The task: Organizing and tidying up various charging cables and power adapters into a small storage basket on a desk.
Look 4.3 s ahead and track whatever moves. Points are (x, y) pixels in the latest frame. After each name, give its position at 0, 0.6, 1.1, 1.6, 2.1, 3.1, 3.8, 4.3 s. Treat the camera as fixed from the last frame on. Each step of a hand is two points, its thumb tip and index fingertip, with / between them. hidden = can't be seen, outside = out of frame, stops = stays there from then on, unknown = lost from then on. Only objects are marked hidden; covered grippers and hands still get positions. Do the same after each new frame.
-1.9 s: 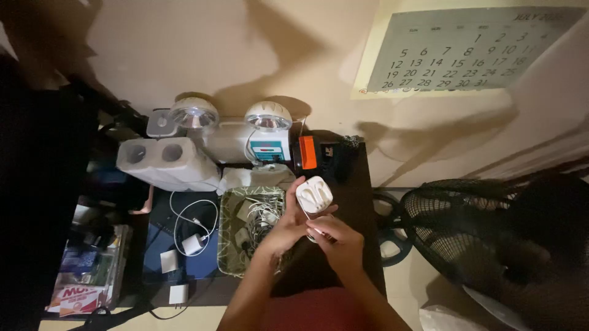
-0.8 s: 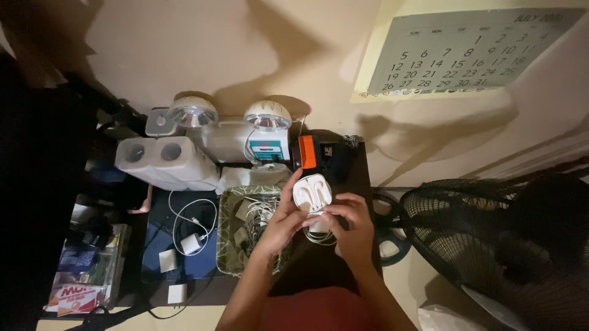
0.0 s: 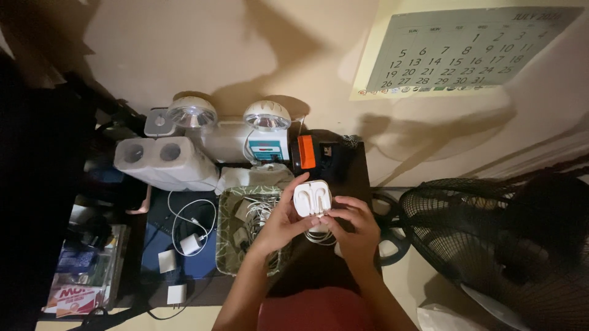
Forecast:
white earphone case with earphones: (312, 199) (316, 201) (312, 200) (311, 204) (315, 207) (321, 214) (322, 221) (321, 220)
left hand: (316, 222)/(307, 176) (316, 226)/(313, 184) (312, 213)/(304, 176) (310, 207)/(309, 186) (313, 216)/(311, 187) (309, 210)/(308, 201) (308, 211)/(303, 207) (308, 210)/(305, 207)
right hand: (323, 218)/(331, 210) (328, 216)/(333, 212) (343, 203)/(345, 199) (329, 207)/(329, 199) (326, 215)/(332, 201) (328, 223)/(333, 203) (323, 227)/(325, 209) (329, 227)/(331, 209)

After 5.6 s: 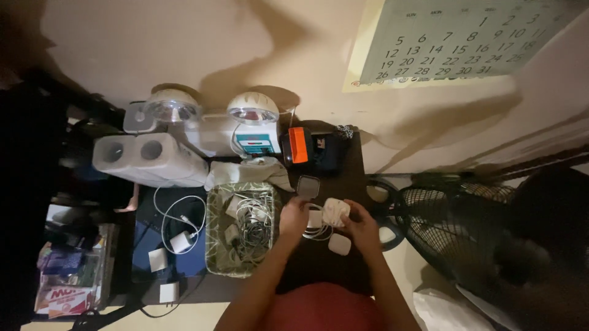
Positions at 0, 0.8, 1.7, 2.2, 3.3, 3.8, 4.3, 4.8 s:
white earphone case with earphones: (335, 212) (335, 206) (320, 210) (319, 211) (319, 210) (318, 209) (319, 211) (323, 210)
clear plastic case lid: (308, 188) (312, 191) (319, 208) (319, 210) (317, 208) (316, 207) (318, 209) (323, 208)
left hand: (307, 203)/(307, 199) (307, 201)/(301, 192) (312, 214)/(310, 205) (311, 215)/(309, 207) (308, 218)/(305, 213) (309, 219)/(305, 212) (308, 218)/(305, 212) (316, 219)/(309, 210)
right hand: (342, 216)/(345, 202) (341, 210)/(345, 197) (328, 217)/(332, 199) (328, 219)/(332, 202) (320, 218)/(327, 196) (316, 220)/(326, 195) (315, 218)/(328, 198) (327, 213)/(335, 201)

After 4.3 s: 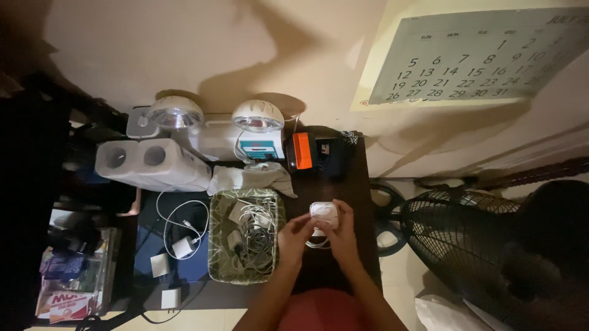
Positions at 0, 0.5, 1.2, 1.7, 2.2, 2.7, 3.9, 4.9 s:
white earphone case with earphones: (324, 215) (329, 215) (331, 216) (329, 217) (326, 216) (339, 210) (331, 194) (331, 194)
clear plastic case lid: (324, 213) (329, 213) (331, 215) (329, 217) (326, 215) (339, 209) (333, 195) (333, 195)
white charger with cable: (183, 246) (183, 246) (183, 246) (183, 246) (183, 246) (183, 246) (183, 246) (196, 242)
left hand: (313, 222)/(310, 215) (321, 223)/(315, 214) (324, 226)/(323, 205) (316, 225)/(319, 209) (317, 221)/(313, 205) (327, 214)/(323, 205) (321, 206)/(322, 201) (208, 249)/(197, 234)
right hand: (321, 223)/(334, 202) (333, 218)/(340, 205) (329, 224)/(331, 200) (324, 231)/(330, 198) (324, 231)/(338, 199) (347, 215)/(348, 208) (326, 216)/(325, 209) (200, 266)/(204, 250)

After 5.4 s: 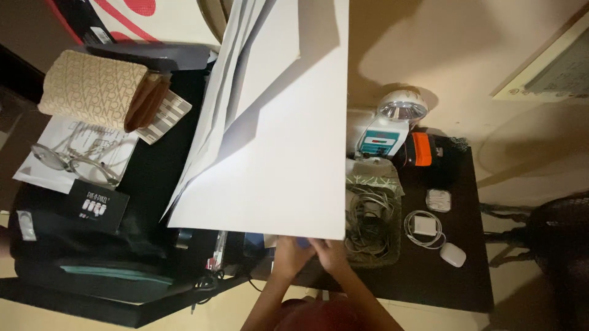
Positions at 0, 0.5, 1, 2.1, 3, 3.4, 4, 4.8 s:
white charger with cable: (340, 226) (408, 225) (524, 211) (483, 208) (463, 221) (479, 237) (504, 197) (458, 224)
left hand: (317, 244)/(303, 228) (352, 214)/(346, 197) (456, 243)/(458, 233) (440, 214)/(446, 208) (453, 224)/(447, 219) (469, 224)/(465, 221) (447, 249)/(448, 248) (438, 197)/(440, 198)
right hand: (310, 234)/(310, 222) (401, 228)/(405, 218) (512, 214)/(502, 202) (497, 207)/(488, 189) (452, 232)/(450, 211) (471, 242)/(455, 228) (497, 201)/(491, 190) (452, 220)/(441, 209)

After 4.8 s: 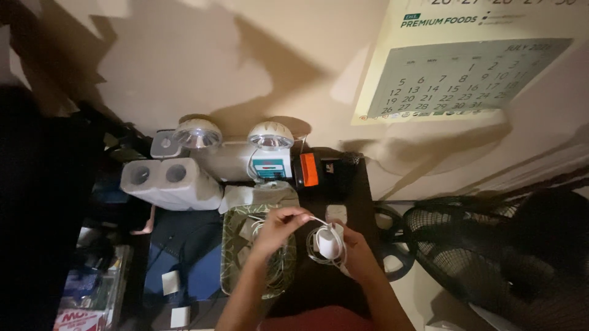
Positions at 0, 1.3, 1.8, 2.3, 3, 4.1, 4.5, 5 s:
white charger with cable: (329, 242) (342, 233) (342, 225) (340, 221) (349, 213) (339, 225) (334, 230) (337, 230)
left hand: (307, 218)/(311, 218) (322, 229)/(318, 228) (332, 255)/(328, 250) (336, 260)/(332, 258) (325, 258)/(328, 254) (331, 256)/(326, 243) (326, 240)/(323, 235) (325, 243)/(326, 233)
right hand: (329, 238)/(322, 227) (336, 229)/(330, 217) (342, 229)/(346, 217) (339, 223)/(342, 217) (350, 216)/(352, 210) (346, 226)/(336, 223) (337, 232)/(331, 224) (342, 231)/(340, 223)

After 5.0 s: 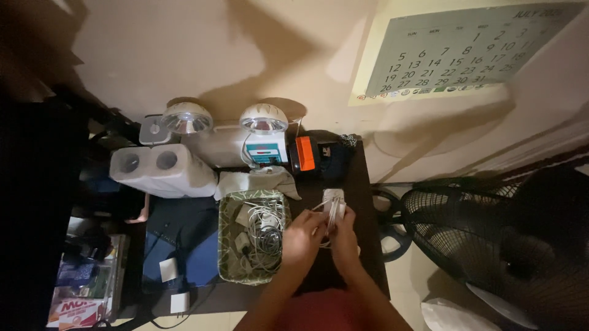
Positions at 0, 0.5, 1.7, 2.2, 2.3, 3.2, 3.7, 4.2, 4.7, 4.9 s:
white charger with cable: (334, 212) (328, 211) (331, 209) (322, 204) (318, 204) (318, 200) (318, 198) (318, 199) (317, 191) (317, 191)
left hand: (323, 225)/(324, 215) (320, 216)/(315, 213) (322, 215)/(320, 212) (309, 207)/(304, 204) (308, 205)/(304, 201) (312, 218)/(310, 193) (315, 226)/(305, 205) (319, 222)/(306, 194) (306, 210)/(295, 189) (282, 221)/(271, 202)
right hand: (339, 213)/(337, 206) (329, 218)/(333, 206) (327, 217)/(337, 196) (314, 215)/(326, 194) (316, 215)/(320, 192) (320, 214)/(323, 190) (327, 209)/(325, 199) (324, 212)/(321, 190) (309, 211)/(303, 193) (285, 224)/(280, 211)

